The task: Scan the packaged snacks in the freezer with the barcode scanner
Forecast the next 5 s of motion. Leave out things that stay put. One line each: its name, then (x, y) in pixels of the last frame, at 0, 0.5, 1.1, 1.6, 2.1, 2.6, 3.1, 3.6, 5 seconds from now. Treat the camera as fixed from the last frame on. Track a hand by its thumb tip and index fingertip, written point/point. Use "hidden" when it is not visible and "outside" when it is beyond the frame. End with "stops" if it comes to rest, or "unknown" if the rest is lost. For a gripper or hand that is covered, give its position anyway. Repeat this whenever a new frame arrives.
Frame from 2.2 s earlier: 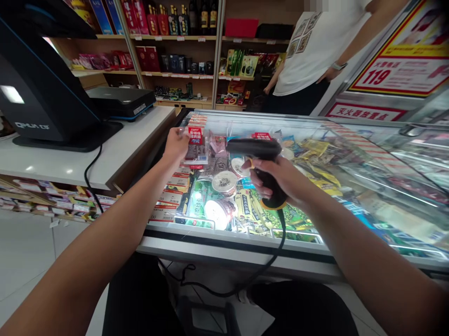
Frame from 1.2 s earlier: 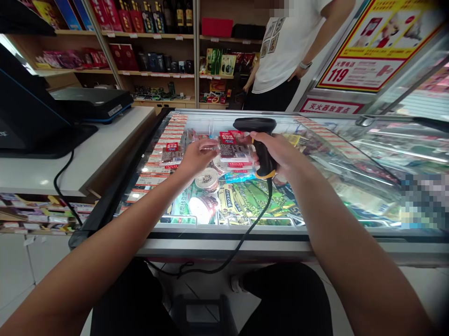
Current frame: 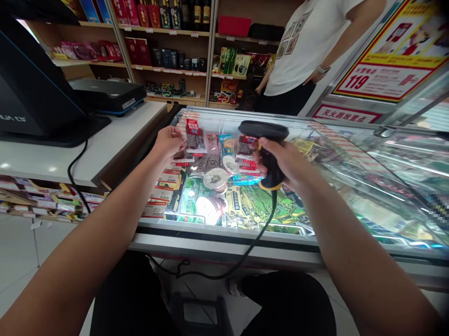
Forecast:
black and yellow barcode scanner: (267, 151) (282, 148) (269, 151) (256, 162) (292, 143) (280, 151) (270, 152) (255, 162) (269, 154)
clear snack packet with red label: (194, 136) (185, 149) hidden hidden hidden hidden hidden hidden hidden
clear snack packet with red label: (247, 147) (247, 147) (219, 132) (206, 128) (188, 147) (187, 148) hidden hidden hidden
clear snack packet with red label: hidden hidden hidden hidden (252, 149) (250, 151) (217, 135) (206, 130) (187, 146)
clear snack packet with red label: hidden hidden hidden hidden hidden hidden (250, 150) hidden (230, 151)
left hand: (184, 143)/(182, 136) (218, 150)/(221, 150) (212, 142)/(214, 134) (202, 138)/(204, 132) (181, 150)/(180, 136) (236, 159)/(240, 157) (208, 140)/(209, 134) (198, 135)/(198, 130) (225, 153)/(229, 142)
right hand: (254, 141)/(256, 150) (272, 134)/(268, 145) (257, 142)/(256, 149) (240, 156)/(247, 162) (282, 131)/(279, 138) (268, 141)/(271, 148) (257, 145)/(260, 150) (239, 159)/(247, 164) (257, 142)/(254, 150)

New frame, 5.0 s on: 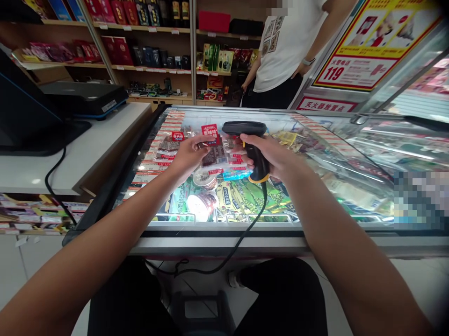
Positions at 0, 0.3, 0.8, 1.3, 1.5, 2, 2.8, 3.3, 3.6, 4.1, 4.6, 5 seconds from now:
black and yellow barcode scanner: (251, 147) (239, 159) (237, 160) (265, 143) (262, 144) (255, 145) (238, 160) (269, 137) (263, 145) (259, 146) (246, 150) (240, 158)
clear snack packet with red label: (213, 147) (186, 134) (185, 132) (178, 144) (173, 145) (173, 145) hidden hidden hidden hidden hidden hidden
clear snack packet with red label: hidden hidden hidden (235, 145) (235, 145) (210, 145) (186, 133) (181, 146) (170, 143) (165, 144) stops
clear snack packet with red label: hidden hidden hidden hidden hidden hidden hidden (235, 145) (235, 145) (235, 145) (218, 146) (195, 127)
left hand: (211, 149)/(214, 138) (186, 136)/(189, 126) (185, 135)/(187, 124) (182, 146)/(182, 127) (217, 154)/(219, 146) (205, 146)/(208, 137) (183, 135)/(184, 128) (191, 146)/(194, 134) (196, 161)/(197, 152) (223, 153)/(224, 150) (216, 155)/(218, 151) (195, 141)/(195, 138)
right hand: (238, 136)/(237, 144) (223, 152)/(230, 158) (220, 156)/(226, 159) (253, 133)/(255, 139) (249, 134)/(251, 140) (246, 132)/(241, 139) (224, 154)/(233, 161) (259, 126)/(259, 135) (253, 136)/(252, 142) (247, 137)/(252, 144) (233, 141)/(233, 143) (226, 150)/(230, 159)

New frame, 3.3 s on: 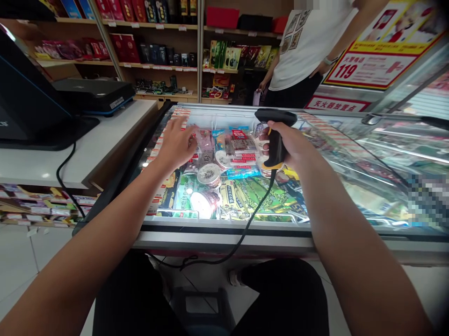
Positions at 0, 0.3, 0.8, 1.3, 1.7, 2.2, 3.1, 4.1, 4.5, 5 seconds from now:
black and yellow barcode scanner: (276, 135) (269, 143) (266, 144) (252, 148) (246, 156) (258, 146) (258, 148) (249, 150) (252, 149) (255, 155)
clear snack packet with red label: (187, 143) (177, 140) (172, 140) (172, 140) (172, 140) hidden hidden hidden hidden hidden
clear snack packet with red label: (241, 143) (241, 143) (241, 143) (224, 144) (201, 125) (186, 123) (175, 137) hidden hidden hidden
clear snack packet with red label: hidden hidden hidden hidden hidden (239, 145) (233, 150) (197, 120) (186, 125) (181, 135)
left hand: (197, 143)/(200, 131) (201, 158)/(202, 150) (229, 151)/(230, 147) (222, 152)/(223, 148) (200, 138)/(201, 135) (185, 137)/(184, 129) (221, 153)/(223, 152) (190, 125)/(189, 128) (175, 117)/(177, 121) (185, 138)/(183, 130)
right hand: (266, 124)/(266, 134) (260, 134)/(259, 140) (254, 135)/(258, 142) (239, 138)/(238, 141) (232, 148)/(235, 157) (245, 137)/(243, 142) (244, 139)/(247, 145) (235, 149)/(242, 153) (238, 143)/(240, 150) (241, 148)/(245, 155)

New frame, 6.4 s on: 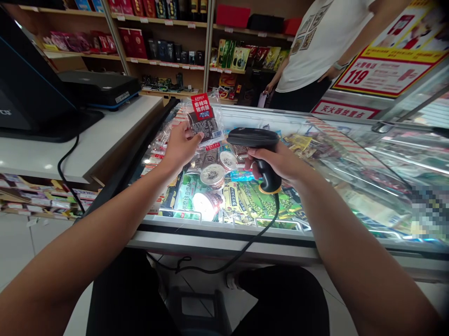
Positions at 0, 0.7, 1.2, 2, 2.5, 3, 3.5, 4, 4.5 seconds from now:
black and yellow barcode scanner: (260, 155) (269, 153) (268, 154) (262, 149) (261, 152) (268, 157) (269, 155) (271, 144) (262, 151)
clear snack packet with red label: (205, 120) (180, 135) (177, 133) hidden hidden hidden hidden hidden hidden
clear snack packet with red label: hidden (244, 149) (241, 152) (205, 124) (201, 118) (171, 128) (180, 134) (175, 134) hidden
clear snack packet with red label: hidden hidden hidden (245, 154) (245, 154) (245, 154) (245, 154) (235, 147) (204, 109)
left hand: (204, 134)/(206, 126) (178, 129)/(176, 127) (237, 168)/(233, 161) (206, 126)/(206, 122) (202, 120)/(201, 117) (167, 120)/(157, 110) (180, 122)/(176, 110) (229, 156)/(219, 147) (202, 121)/(193, 107)
right hand: (245, 152)/(247, 156) (257, 144)/(260, 152) (253, 147)/(257, 149) (247, 151)/(246, 150) (246, 155)/(253, 159) (255, 149)/(259, 155) (255, 148)/(262, 152) (258, 141)/(253, 138) (251, 155)/(255, 157)

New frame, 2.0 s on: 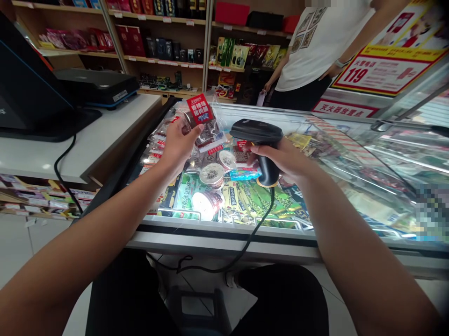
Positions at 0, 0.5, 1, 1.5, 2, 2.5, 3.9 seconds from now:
black and yellow barcode scanner: (262, 147) (261, 151) (268, 155) (268, 153) (270, 143) (262, 149) (274, 144)
clear snack packet with red label: (204, 122) (200, 117) (169, 127) (178, 133) (173, 132) hidden hidden
clear snack packet with red label: (244, 151) (244, 151) (244, 151) (244, 151) (235, 145) (202, 107) (168, 130)
left hand: (205, 125)/(205, 120) (200, 119)/(200, 116) (165, 119)/(156, 108) (179, 121)/(174, 108) (228, 155)/(219, 145) (201, 120)/(192, 105) (217, 148)/(221, 144)
right hand: (247, 149)/(246, 149) (246, 154)/(253, 158) (255, 147)/(258, 154) (255, 147)/(261, 150) (258, 139)/(252, 137) (250, 154)/(255, 156) (268, 140)/(262, 139)

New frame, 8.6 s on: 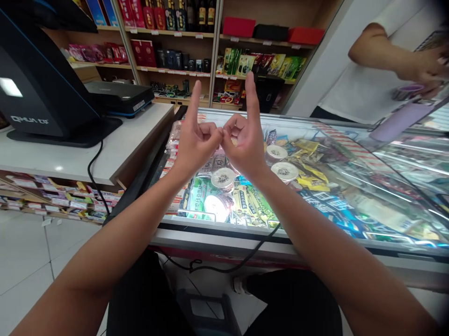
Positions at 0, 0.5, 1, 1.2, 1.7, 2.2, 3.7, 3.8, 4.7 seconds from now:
black and yellow barcode scanner: (250, 168) (250, 168) (250, 168) (250, 168) (250, 168) (246, 157) (180, 139) (182, 140) (219, 142)
clear snack packet with red label: (180, 133) (180, 133) (180, 133) (180, 133) (180, 133) (180, 133) (203, 135) (206, 136) (245, 131)
stack of red-labelled snack packets: (175, 145) (175, 145) (175, 145) (175, 145) (175, 145) (175, 145) (200, 149) (203, 149) (245, 150)
left hand: (226, 127)/(194, 84) (238, 139)/(229, 121) (184, 119)/(202, 150) (186, 121)/(204, 152) (221, 130)/(223, 157) (241, 151)/(242, 157) (187, 128)/(186, 134) (189, 130)/(188, 136) (223, 134)/(224, 146)
right hand: (214, 131)/(246, 82) (232, 138)/(239, 123) (308, 110)/(276, 147) (303, 113)/(273, 148) (258, 128)/(257, 149) (230, 153)/(239, 162) unknown

